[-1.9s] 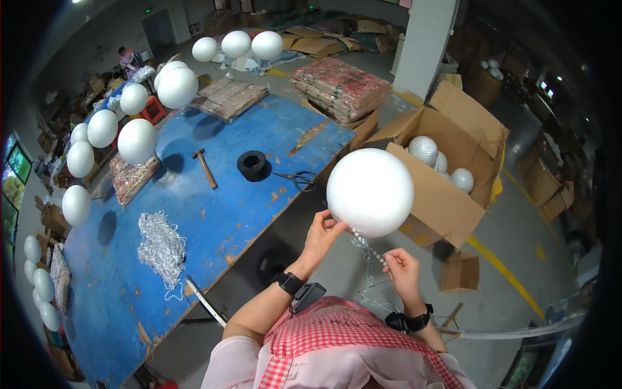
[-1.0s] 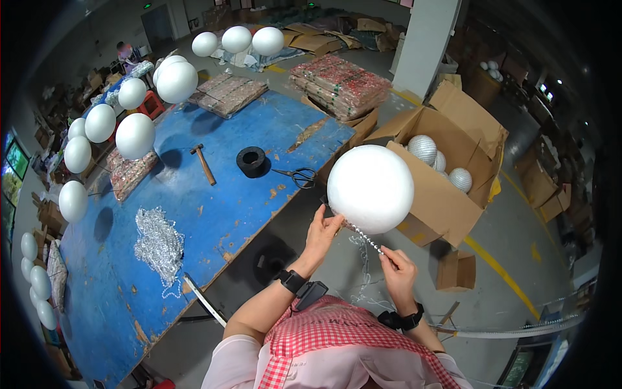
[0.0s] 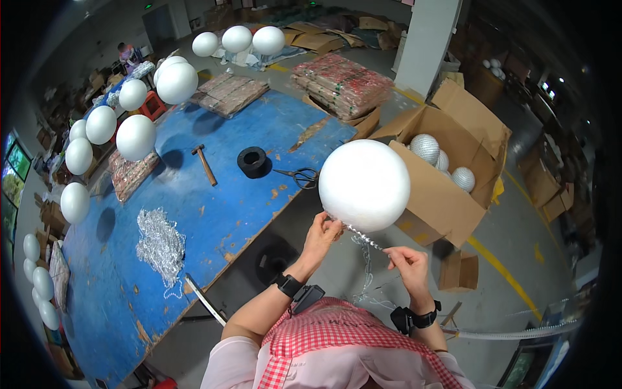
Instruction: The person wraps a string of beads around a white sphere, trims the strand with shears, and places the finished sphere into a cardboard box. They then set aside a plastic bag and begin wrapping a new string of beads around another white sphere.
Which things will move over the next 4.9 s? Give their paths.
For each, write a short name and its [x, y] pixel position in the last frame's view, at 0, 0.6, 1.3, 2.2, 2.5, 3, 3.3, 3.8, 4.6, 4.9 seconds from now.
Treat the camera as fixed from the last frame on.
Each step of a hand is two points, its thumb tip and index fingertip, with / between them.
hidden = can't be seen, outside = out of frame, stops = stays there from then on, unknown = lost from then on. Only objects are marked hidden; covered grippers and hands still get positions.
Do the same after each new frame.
silver bead string: [366, 240] [368, 244] [371, 238] [369, 234] [371, 238] [376, 241] [380, 236] stops
left hand: [339, 221]/[335, 215] [342, 223]/[333, 213] [340, 219]/[343, 215] [330, 214]/[326, 210] [339, 219]/[328, 213] [341, 218]/[322, 211] stops
right hand: [391, 253]/[386, 254] [392, 265]/[387, 263] [398, 254]/[399, 255] [386, 243]/[385, 248] [384, 242]/[388, 242] [397, 254]/[398, 254] [407, 246]/[410, 244] [402, 243]/[402, 247] [398, 246]/[397, 240] [391, 242]/[391, 242]

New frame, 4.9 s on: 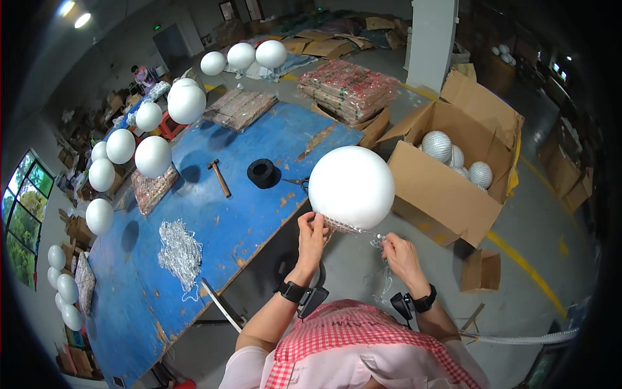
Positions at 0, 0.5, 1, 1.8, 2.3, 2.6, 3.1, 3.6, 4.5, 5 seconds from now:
silver bead string: [372, 237] [364, 236] [354, 236] [354, 235] [358, 232] [357, 232] [364, 236] stops
left hand: [323, 217]/[314, 215] [335, 222]/[317, 215] [348, 231]/[315, 215] [347, 231]/[315, 215] [346, 230]/[315, 214] [342, 227]/[314, 214] [339, 224]/[308, 209] [341, 223]/[312, 211] [340, 221]/[318, 213] [337, 218]/[318, 212]
right hand: [384, 244]/[384, 244] [381, 246]/[380, 244] [363, 244]/[358, 240] [359, 241]/[354, 242] [368, 240]/[363, 244] [370, 238]/[370, 238] [372, 243]/[374, 244] [382, 243]/[380, 244] [374, 250]/[372, 250] [378, 247]/[379, 245]

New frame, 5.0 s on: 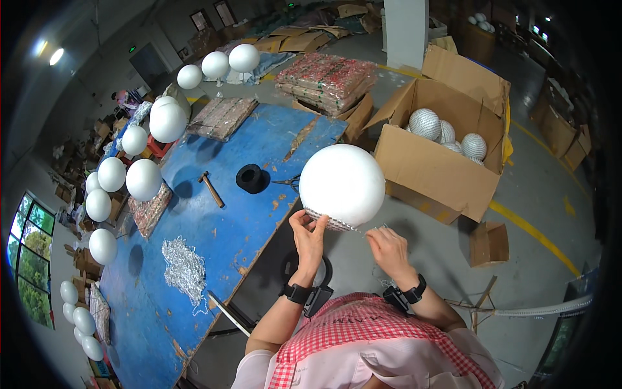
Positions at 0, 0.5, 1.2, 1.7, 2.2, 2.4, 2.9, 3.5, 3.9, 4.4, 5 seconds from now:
silver bead string: [354, 230] [359, 234] [358, 236] [358, 234] [355, 236] [355, 237] [353, 238] [354, 235] [360, 237] [356, 237] [347, 241]
left hand: [324, 216]/[305, 213] [333, 223]/[309, 209] [333, 220]/[304, 208] [339, 226]/[314, 210] [347, 233]/[308, 212] [348, 233]/[309, 212] [345, 232]/[307, 211] [333, 224]/[303, 209] [327, 223]/[308, 210] [319, 219]/[301, 209] [331, 225]/[299, 208]
right hand: [370, 240]/[371, 238] [367, 243]/[366, 245] [370, 243]/[366, 247] [367, 242]/[369, 241] [363, 245]/[361, 241] [358, 240]/[352, 240] [359, 240]/[355, 241] [365, 243]/[366, 240] [368, 249]/[370, 250] [368, 248]/[365, 248] [349, 256]/[346, 255]

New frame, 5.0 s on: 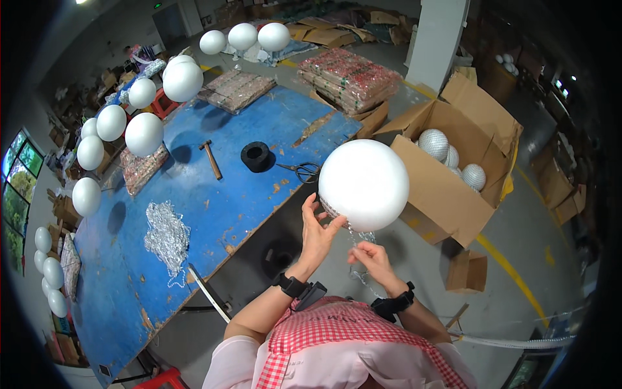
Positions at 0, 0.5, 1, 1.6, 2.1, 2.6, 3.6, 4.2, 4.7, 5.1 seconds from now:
silver bead string: [356, 238] [366, 237] [367, 239] [366, 240] [367, 239] [364, 237] [357, 248] [366, 234] [370, 234] [372, 233]
left hand: [347, 219]/[315, 196] [338, 214]/[320, 201] [336, 213]/[321, 200] [339, 215]/[322, 200] [330, 209]/[320, 197] [345, 220]/[321, 196] [333, 209]/[318, 193] [328, 206]/[315, 193] [333, 210]/[316, 197] [335, 209]/[316, 198]
right hand: [354, 254]/[349, 253] [378, 250]/[376, 256] [391, 257]/[388, 254] [387, 264]/[384, 262] [382, 250]/[381, 249] [380, 246]/[380, 248] [375, 280]/[373, 276] [393, 251]/[395, 248] [388, 244]/[383, 247] [391, 248]/[389, 246]

